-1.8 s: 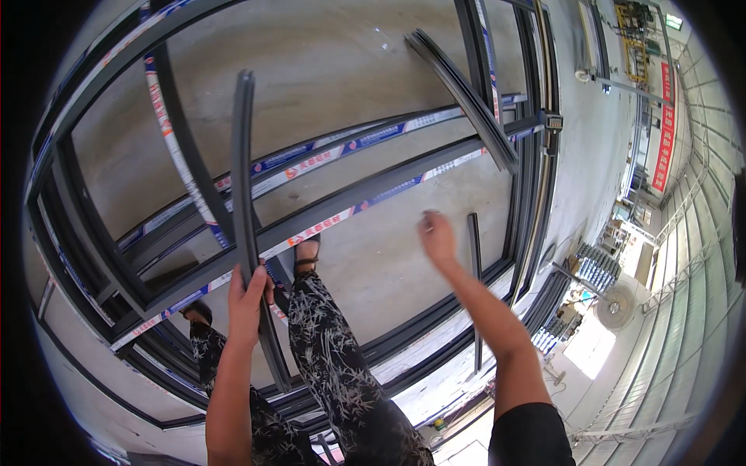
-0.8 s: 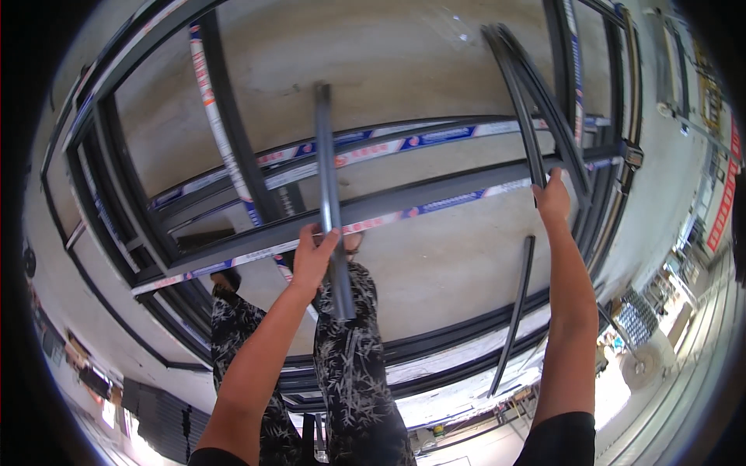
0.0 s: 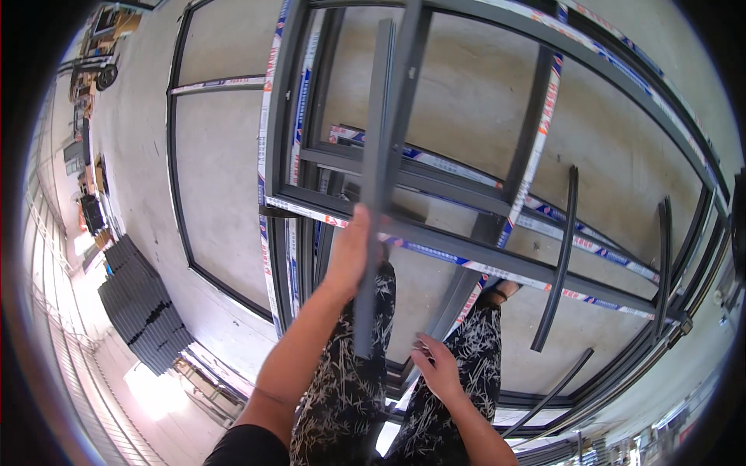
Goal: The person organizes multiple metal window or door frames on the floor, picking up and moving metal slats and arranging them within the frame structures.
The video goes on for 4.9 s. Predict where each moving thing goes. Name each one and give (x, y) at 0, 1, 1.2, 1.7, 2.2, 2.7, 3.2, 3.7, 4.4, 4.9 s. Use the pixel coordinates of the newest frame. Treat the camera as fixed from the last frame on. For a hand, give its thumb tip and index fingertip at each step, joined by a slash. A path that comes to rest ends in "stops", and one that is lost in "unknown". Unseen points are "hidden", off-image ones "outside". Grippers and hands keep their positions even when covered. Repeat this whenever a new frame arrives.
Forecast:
short gray metal slat: (373, 186) (387, 119) (379, 122) (373, 130) (375, 130) (367, 142) (357, 146) (358, 152) (353, 143) (357, 117)
left hand: (358, 208)/(386, 229) (376, 126)/(382, 131) (367, 124)/(373, 128) (365, 119)/(370, 122) (368, 118)/(374, 124) (362, 159)/(371, 169) (354, 168)/(357, 179) (352, 162)/(361, 181) (345, 156)/(353, 176) (346, 163)/(350, 182)
right hand: (412, 358)/(416, 338) (443, 380)/(458, 379) (441, 380)/(456, 379) (443, 380)/(456, 378) (441, 378)/(453, 375) (404, 365)/(411, 360) (401, 364)/(405, 360) (399, 365)/(404, 360) (383, 348)/(387, 346) (377, 347)/(382, 343)

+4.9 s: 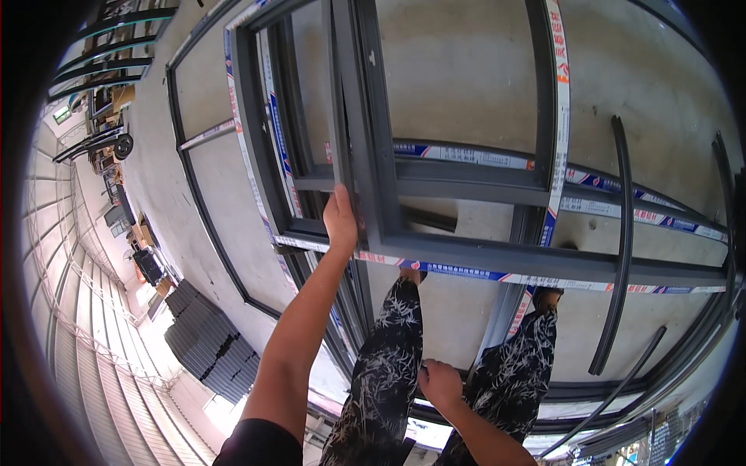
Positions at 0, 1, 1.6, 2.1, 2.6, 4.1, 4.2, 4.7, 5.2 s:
short gray metal slat: (338, 128) (324, 139) (489, 237) (586, 273) (588, 280) (594, 267) stops
short gray metal slat: (626, 245) (626, 245) (626, 245) (618, 244) (610, 251) (613, 238) stops
short gray metal slat: (731, 232) (731, 232) (731, 232) (731, 232) (731, 232) (707, 249) (703, 270) (647, 315) (484, 278)
short gray metal slat: (736, 228) (736, 228) (736, 228) (736, 228) (736, 228) (709, 251) (708, 275) (680, 340) (660, 296)
left hand: (337, 184)/(355, 202) (308, 188)/(338, 212) (452, 322)/(462, 344) (553, 309)/(545, 327) (572, 300)/(563, 311) (474, 407)/(472, 413) (523, 422)/(520, 431) (646, 358)/(631, 325) (484, 335)/(534, 316)
right hand: (420, 373)/(426, 367) (421, 370)/(427, 367) (494, 383)/(498, 375) (577, 336)/(579, 317) (605, 324)/(581, 320) (694, 300)/(686, 297) (695, 331)/(685, 319) outside/(575, 438) (586, 437)/(596, 402)

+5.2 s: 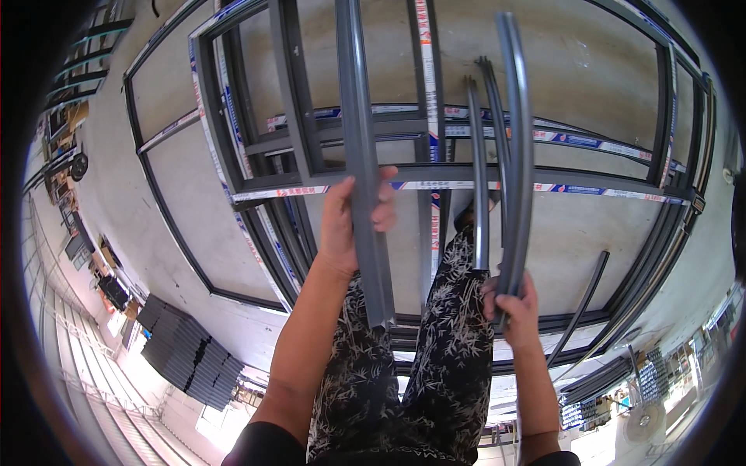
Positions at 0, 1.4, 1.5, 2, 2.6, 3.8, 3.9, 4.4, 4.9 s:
short gray metal slat: (361, 163) (507, 181) (499, 178) (506, 175) (504, 166) stops
short gray metal slat: (521, 163) (590, 179) (589, 184) (566, 181) (255, 173) (248, 111) (261, 91) (276, 81) (277, 78)
left hand: (351, 177)/(391, 172) (520, 203)/(501, 187) (507, 200)/(493, 178) (515, 194)/(510, 189) (279, 202)/(310, 191) (274, 184)/(278, 189) (280, 160)/(285, 166) (287, 145)/(292, 150) (289, 144)/(294, 148)
right hand: (502, 298)/(502, 268) (578, 260)/(551, 246) (576, 266)/(549, 255) (555, 280)/(519, 277) (372, 259)/(343, 281) (341, 236)/(342, 227) (398, 283)/(402, 275) (422, 311)/(432, 308) (421, 309)/(430, 306)

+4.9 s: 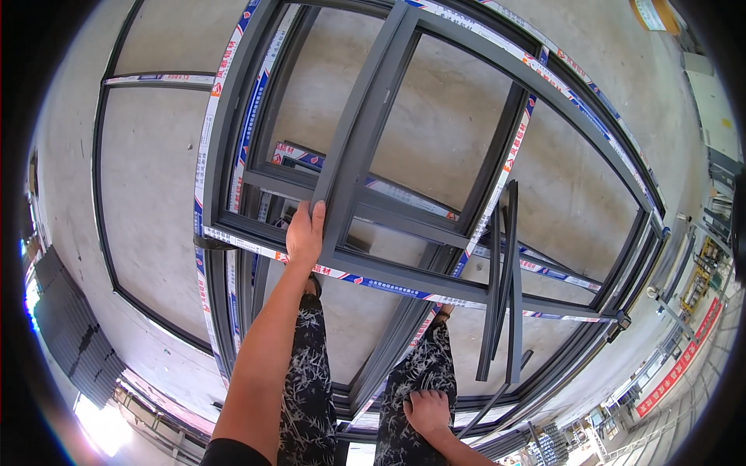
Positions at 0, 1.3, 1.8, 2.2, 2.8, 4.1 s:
short gray metal slat: (352, 116) (318, 171) (322, 127) (323, 124) (306, 151) (303, 145)
left hand: (321, 203)/(312, 203) (302, 177)/(309, 210) (290, 183)/(304, 205) (292, 181)/(305, 205) (288, 173)/(303, 197) (282, 170)/(294, 193)
right hand: (407, 403)/(415, 400) (336, 385)/(340, 379) (330, 377)/(336, 371) (329, 376)/(333, 370) (322, 377)/(327, 373) (322, 374)/(327, 373)

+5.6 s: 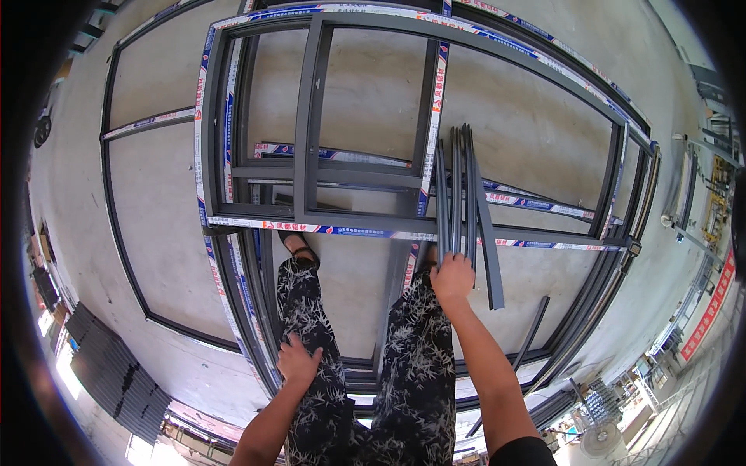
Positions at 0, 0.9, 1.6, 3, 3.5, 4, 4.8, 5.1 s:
short gray metal slat: (443, 207) (451, 225) hidden hidden hidden hidden hidden hidden
long gray metal slat: (522, 355) (522, 355) (522, 355) (522, 355) (522, 355) (522, 355) (517, 388) (529, 406)
left hand: (319, 353)/(290, 337) (336, 358)/(319, 334) (353, 365)/(357, 347) (512, 388)/(518, 373) (544, 381)/(545, 370) (561, 346)/(574, 330) (565, 348)/(573, 339) (554, 371)/(556, 368)
right hand: (437, 269)/(449, 261) (422, 351)/(443, 326) (380, 397)/(377, 393) (441, 408)/(435, 405) (494, 392)/(488, 388) (490, 372)/(485, 369) (488, 387)/(486, 383) (507, 409)/(505, 402)

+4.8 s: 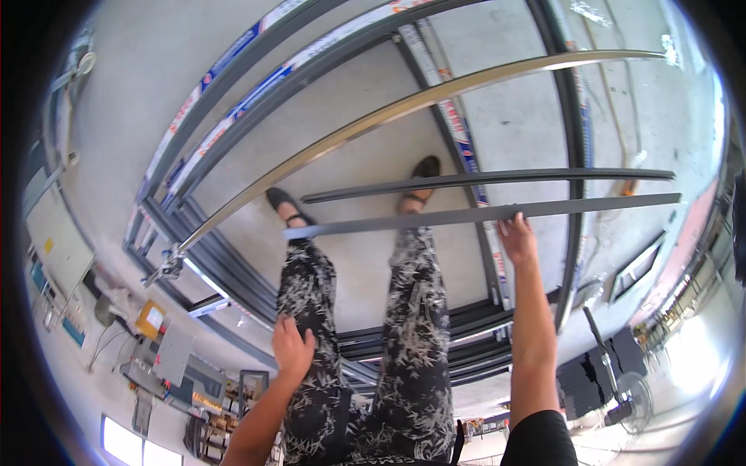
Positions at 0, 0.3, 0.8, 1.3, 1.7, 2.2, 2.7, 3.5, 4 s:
long gray metal slat: (495, 213) (514, 274) (484, 276) (464, 274) (449, 262) (324, 275) (306, 266) (341, 266) (383, 272)
left hand: (309, 333)/(290, 319) (354, 309)/(351, 269) (273, 321)/(264, 300) (278, 327)/(266, 307) (293, 341)/(281, 329) (302, 293)/(286, 280) (293, 278)/(281, 267) (287, 280)/(271, 253) (290, 290)/(281, 267)
right hand: (518, 214)/(515, 206) (531, 280)/(530, 248) (445, 296)/(442, 283) (405, 294)/(408, 285) (400, 281)/(406, 275) (482, 244)/(478, 247) (493, 240)/(486, 235) (472, 247)/(468, 231) (459, 256)/(452, 243)

